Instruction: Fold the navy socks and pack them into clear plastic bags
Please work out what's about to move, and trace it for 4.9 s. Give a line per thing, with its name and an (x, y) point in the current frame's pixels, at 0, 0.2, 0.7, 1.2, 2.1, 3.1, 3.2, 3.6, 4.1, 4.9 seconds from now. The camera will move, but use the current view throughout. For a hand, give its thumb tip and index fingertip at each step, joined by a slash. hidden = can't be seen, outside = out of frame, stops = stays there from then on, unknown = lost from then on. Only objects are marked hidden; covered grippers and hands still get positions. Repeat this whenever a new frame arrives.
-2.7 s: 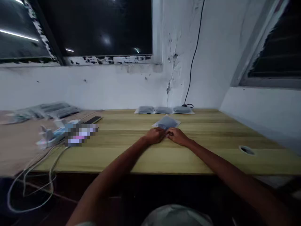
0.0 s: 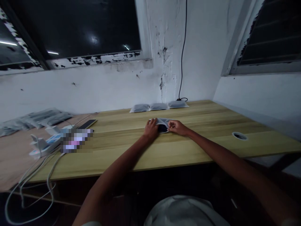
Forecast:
translucent plastic bag: (162, 122) (163, 121) (162, 119) (161, 120) (157, 114) stops
navy sock: (162, 128) (165, 128) (172, 130) (166, 136) (162, 129) (163, 126) (165, 125) (164, 128) (166, 137) (167, 130)
left hand: (157, 130)/(159, 127) (159, 130)/(162, 126) (164, 129)/(165, 128) (161, 127)/(162, 131) (157, 122)/(155, 121) (142, 128)/(147, 121) (142, 128)/(146, 121) (143, 125)/(143, 125) (142, 121)/(145, 125) (134, 130)/(144, 125)
right hand: (167, 130)/(170, 128) (172, 128)/(172, 125) (177, 122)/(177, 122) (172, 126)/(171, 122) (171, 129)/(162, 121) (180, 120)/(178, 111) (185, 121)/(184, 113) (177, 123)/(177, 119) (189, 116)/(186, 123) (196, 122)/(183, 117)

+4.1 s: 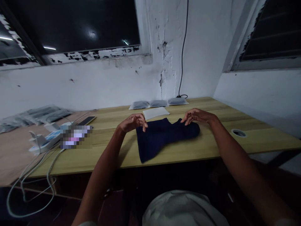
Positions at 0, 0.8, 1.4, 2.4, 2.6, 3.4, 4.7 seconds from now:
navy sock: (165, 134) (166, 128) (163, 127) (163, 128) (163, 122) (163, 123) (161, 129)
left hand: (141, 118)/(144, 122) (134, 127)/(143, 122) (142, 124)/(147, 121) (146, 134)/(148, 134) (142, 120)/(139, 127) (143, 126)/(139, 128) (136, 128)/(143, 126)
right hand: (189, 113)/(185, 120) (195, 120)/(183, 114) (188, 123)/(181, 122) (184, 119)/(183, 122) (181, 118)/(187, 123) (180, 124)/(184, 123) (182, 121)/(185, 121)

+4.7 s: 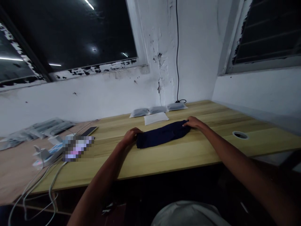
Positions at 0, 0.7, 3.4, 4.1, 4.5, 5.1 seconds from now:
translucent plastic bag: (156, 118) (156, 118) (164, 122) (161, 126) (169, 125) (162, 124)
left hand: (138, 135)/(144, 133) (150, 140)/(154, 139) (159, 134)/(163, 125) (166, 140)/(175, 129) (164, 135)/(169, 124) (156, 133)/(162, 127)
right hand: (183, 125)/(186, 125) (165, 134)/(161, 128) (166, 133)/(159, 132) (166, 139)/(159, 133) (163, 137)/(162, 134) (170, 128)/(170, 125)

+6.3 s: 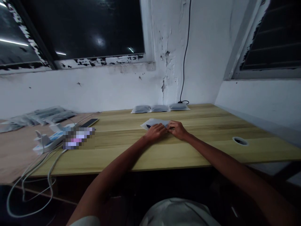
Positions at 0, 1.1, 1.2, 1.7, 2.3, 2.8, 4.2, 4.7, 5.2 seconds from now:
translucent plastic bag: (156, 124) (166, 120) (166, 120) (145, 117) (141, 116) stops
translucent plastic bag: (179, 107) (179, 107) (179, 107) (179, 107) (180, 108) (174, 123) (165, 119) (162, 121) (163, 123)
left hand: (167, 132)/(166, 131) (154, 129)/(152, 124) (155, 129)/(152, 124) (158, 131)/(156, 122) (159, 132)/(157, 128) (161, 131)/(164, 129) (152, 124)/(155, 123) (155, 129)/(153, 126) (156, 122)/(156, 124)
right hand: (168, 130)/(168, 132) (185, 123)/(183, 119) (183, 124)/(180, 118) (158, 123)/(156, 117) (173, 116)/(176, 116) (164, 130)/(165, 129) (178, 122)/(178, 121) (171, 125)/(175, 124) (163, 129)/(161, 126)

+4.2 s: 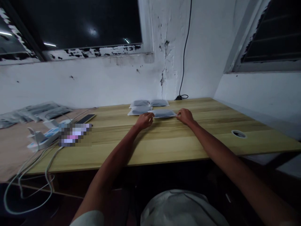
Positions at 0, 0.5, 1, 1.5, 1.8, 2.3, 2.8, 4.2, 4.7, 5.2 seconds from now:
translucent plastic bag: (164, 114) (161, 116) (162, 118) (163, 119) (159, 117) (164, 115) (165, 112) stops
navy sock: hidden (162, 120) (160, 121) (166, 119) (168, 111) (162, 137) (163, 137) (170, 127) (169, 127) (169, 123)
left hand: (151, 120)/(154, 118) (154, 124)/(152, 121) (155, 117)/(154, 119) (159, 120)/(160, 119) (156, 117)/(155, 117) (150, 119)/(152, 118) (155, 128)/(146, 135) (158, 134)/(163, 122) (150, 131)/(161, 128) (143, 127)/(139, 125)
right hand: (177, 116)/(177, 116) (170, 120)/(174, 119) (162, 124)/(160, 121) (168, 118)/(166, 118) (173, 109)/(171, 106) (168, 127)/(166, 129) (161, 126)/(162, 119) (183, 122)/(185, 122) (180, 125)/(179, 122) (187, 121)/(186, 115)

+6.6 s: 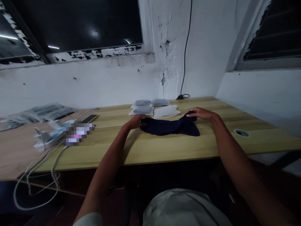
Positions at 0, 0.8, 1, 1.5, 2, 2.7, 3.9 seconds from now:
navy sock: (170, 126) (167, 132) (167, 133) (164, 140) (164, 132) (167, 128) (163, 128)
left hand: (146, 124)/(151, 119) (146, 124)/(144, 123) (146, 122)/(144, 119) (138, 135)/(145, 130) unknown

